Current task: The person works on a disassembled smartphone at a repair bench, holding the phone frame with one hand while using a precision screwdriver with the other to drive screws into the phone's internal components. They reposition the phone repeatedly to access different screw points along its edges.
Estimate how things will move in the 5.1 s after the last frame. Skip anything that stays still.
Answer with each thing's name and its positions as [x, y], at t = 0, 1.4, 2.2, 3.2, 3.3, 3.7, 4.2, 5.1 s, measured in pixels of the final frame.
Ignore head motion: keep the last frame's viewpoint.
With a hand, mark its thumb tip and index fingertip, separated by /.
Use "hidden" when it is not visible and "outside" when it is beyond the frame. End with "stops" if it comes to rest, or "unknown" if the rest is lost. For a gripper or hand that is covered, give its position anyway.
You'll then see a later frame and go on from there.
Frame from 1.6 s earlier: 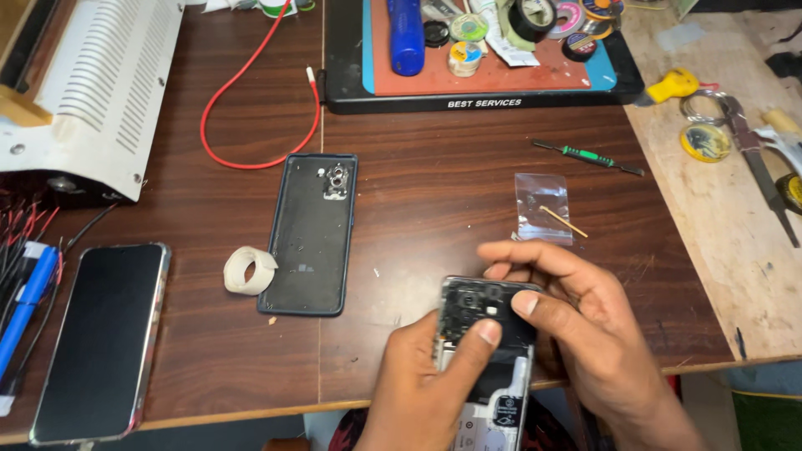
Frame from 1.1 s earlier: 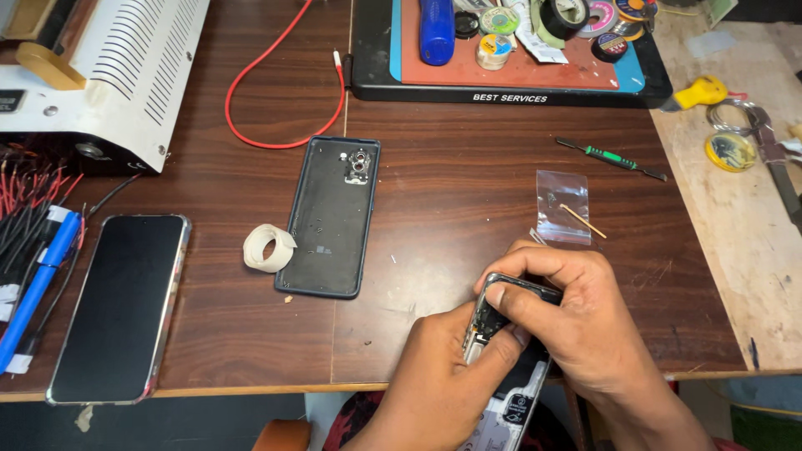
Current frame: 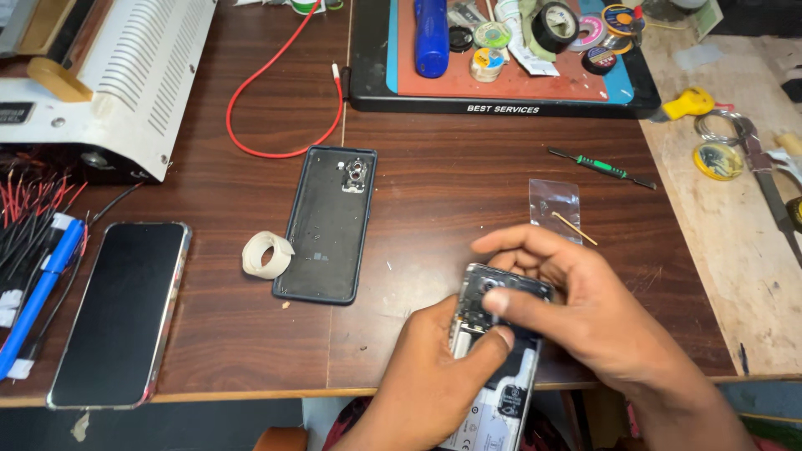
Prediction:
opened smartphone with exposed internals: [494, 358] [487, 360] [487, 371] [497, 381] [495, 379] [496, 376] [484, 374] [472, 364]
left hand: [510, 332]/[516, 318] [463, 329]/[493, 328] [462, 344]/[495, 327] [504, 346]/[514, 331] [503, 344]/[514, 330] [505, 342]/[513, 337] [496, 336]/[508, 325] [482, 318]/[499, 315]
right hand: [495, 303]/[480, 261] [535, 315]/[512, 287] [526, 302]/[503, 302] [510, 312]/[495, 301] [508, 309]/[492, 299] [501, 300]/[485, 291] [528, 321]/[513, 300] [528, 345]/[525, 267]

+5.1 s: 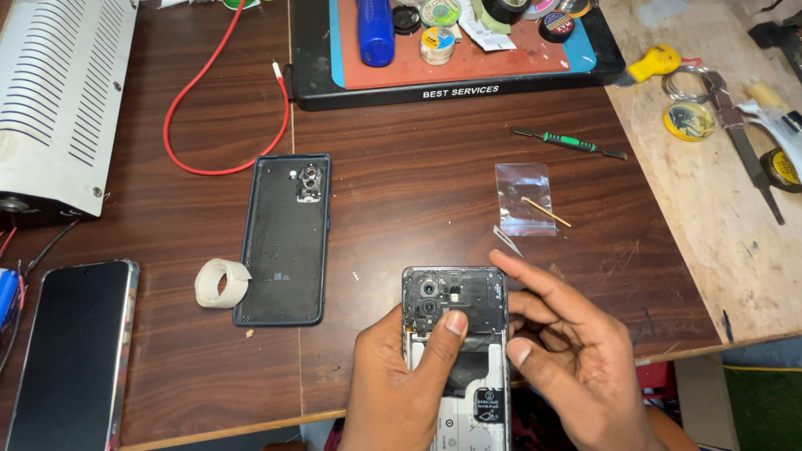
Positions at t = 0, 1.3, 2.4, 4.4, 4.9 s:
opened smartphone with exposed internals: [456, 366] [468, 366] [476, 359] hidden hidden
left hand: [460, 317]/[479, 310] [450, 339]/[479, 313] [473, 359]/[487, 314] unknown
right hand: [511, 339]/[501, 258] [480, 324]/[495, 255] [488, 316]/[499, 253] [501, 128]/[505, 109] outside

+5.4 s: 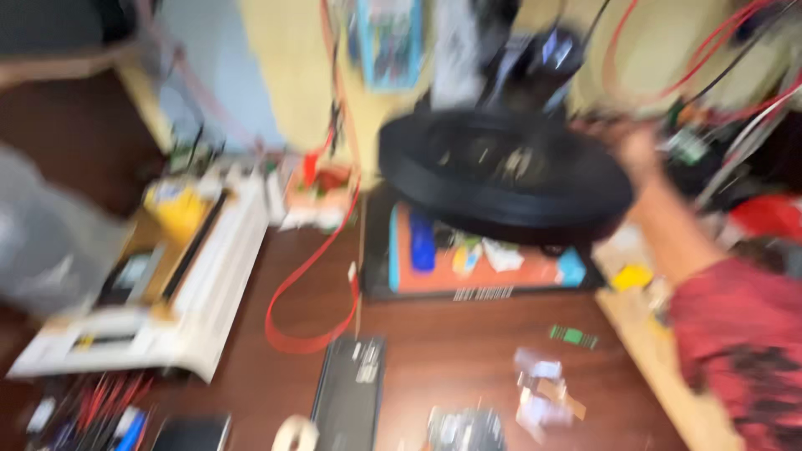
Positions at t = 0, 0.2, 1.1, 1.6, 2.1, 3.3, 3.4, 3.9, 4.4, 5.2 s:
dark phone back cover: [348, 401] [348, 401] [375, 407] [427, 410] stops
gray pen-style precision screwdriver: hidden [608, 215] [452, 324] [523, 321] [480, 322] [531, 320] [570, 341] [599, 430] [613, 432] outside
right hand: [578, 85]/[582, 67] [606, 194]/[601, 201] [422, 380]/[417, 365] [488, 371]/[487, 340] [449, 372]/[448, 340] [497, 363]/[494, 341] [533, 381]/[527, 357] outside/[555, 431] outside/[563, 434] outside

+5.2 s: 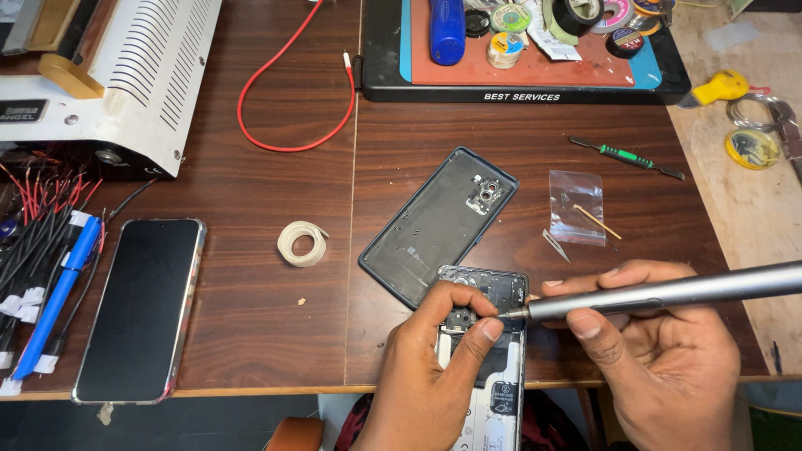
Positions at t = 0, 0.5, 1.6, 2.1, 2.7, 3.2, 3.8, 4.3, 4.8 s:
opened smartphone with exposed internals: [480, 360] [479, 359] [483, 363] [484, 364] [486, 365] [487, 364] [495, 361] [499, 363] [503, 368]
gray pen-style precision screwdriver: [664, 294] [665, 297] [644, 384] [640, 391] [643, 390] [641, 388] [656, 282] [653, 284] [652, 249]
left hand: [495, 320]/[486, 320] [495, 324]/[483, 310] [476, 333]/[472, 280] [480, 334]/[474, 275] [480, 335]/[476, 278] [482, 336]/[465, 271] [479, 326]/[494, 284] [471, 327]/[496, 298] [480, 331]/[508, 307]
right hand: [584, 315]/[605, 281] [578, 315]/[602, 282] [550, 355]/[600, 333] [548, 351]/[589, 333] [549, 355]/[586, 332] [544, 351]/[588, 329] [620, 288]/[646, 274] [619, 288]/[641, 275] [589, 302]/[582, 281]

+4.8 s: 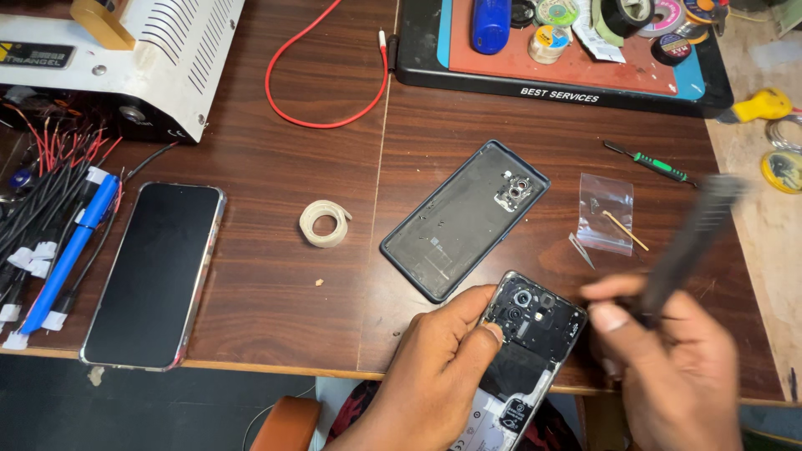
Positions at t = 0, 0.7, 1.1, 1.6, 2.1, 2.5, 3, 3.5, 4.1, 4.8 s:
opened smartphone with exposed internals: [514, 368] [515, 374] [493, 358] [478, 352] stops
gray pen-style precision screwdriver: [677, 263] [529, 259] [671, 192] [571, 161] [661, 200] [646, 264] [641, 268] [653, 283] [661, 313] [632, 330]
left hand: [494, 329]/[524, 308] [502, 333]/[528, 315] [470, 323]/[492, 306] [461, 311]/[481, 284] [465, 302]/[466, 274] [479, 303]/[472, 286] [474, 301]/[472, 302] [473, 300]/[468, 300] [470, 310]/[457, 269] [473, 311]/[456, 264]
right hand: [605, 311]/[599, 289] [521, 316]/[548, 298] [622, 214]/[608, 195] [511, 190]/[518, 165] [609, 213]/[602, 191] [612, 275]/[602, 248] [598, 282]/[591, 253] [596, 293]/[603, 261] [609, 304]/[640, 278] [557, 320]/[595, 300]

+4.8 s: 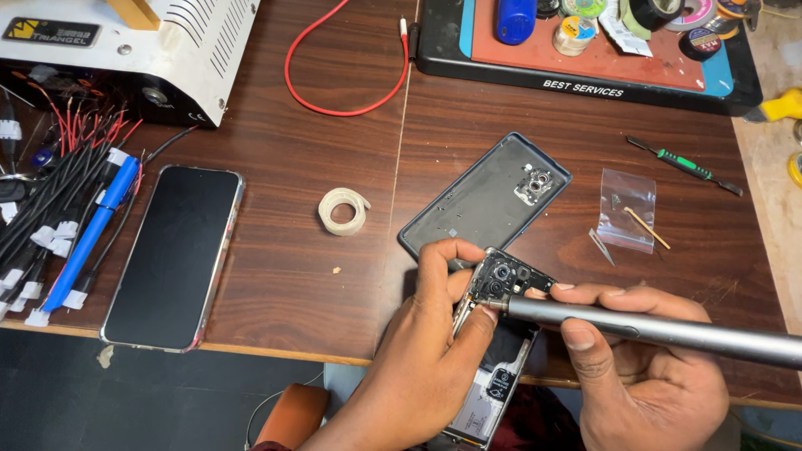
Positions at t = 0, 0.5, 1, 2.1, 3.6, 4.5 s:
gray pen-style precision screwdriver: [652, 328] [651, 327] [645, 386] [645, 353] [655, 197] [673, 217]
left hand: [489, 304]/[473, 256] [489, 307]/[475, 257] [486, 315]/[472, 256] [488, 314]/[478, 251] [491, 295]/[480, 268] [501, 303]/[492, 295]
right hand: [574, 317]/[614, 297] [571, 315]/[610, 295] [528, 333]/[577, 315] [552, 315]/[599, 301] [572, 211]/[575, 192] [600, 222]/[599, 203]

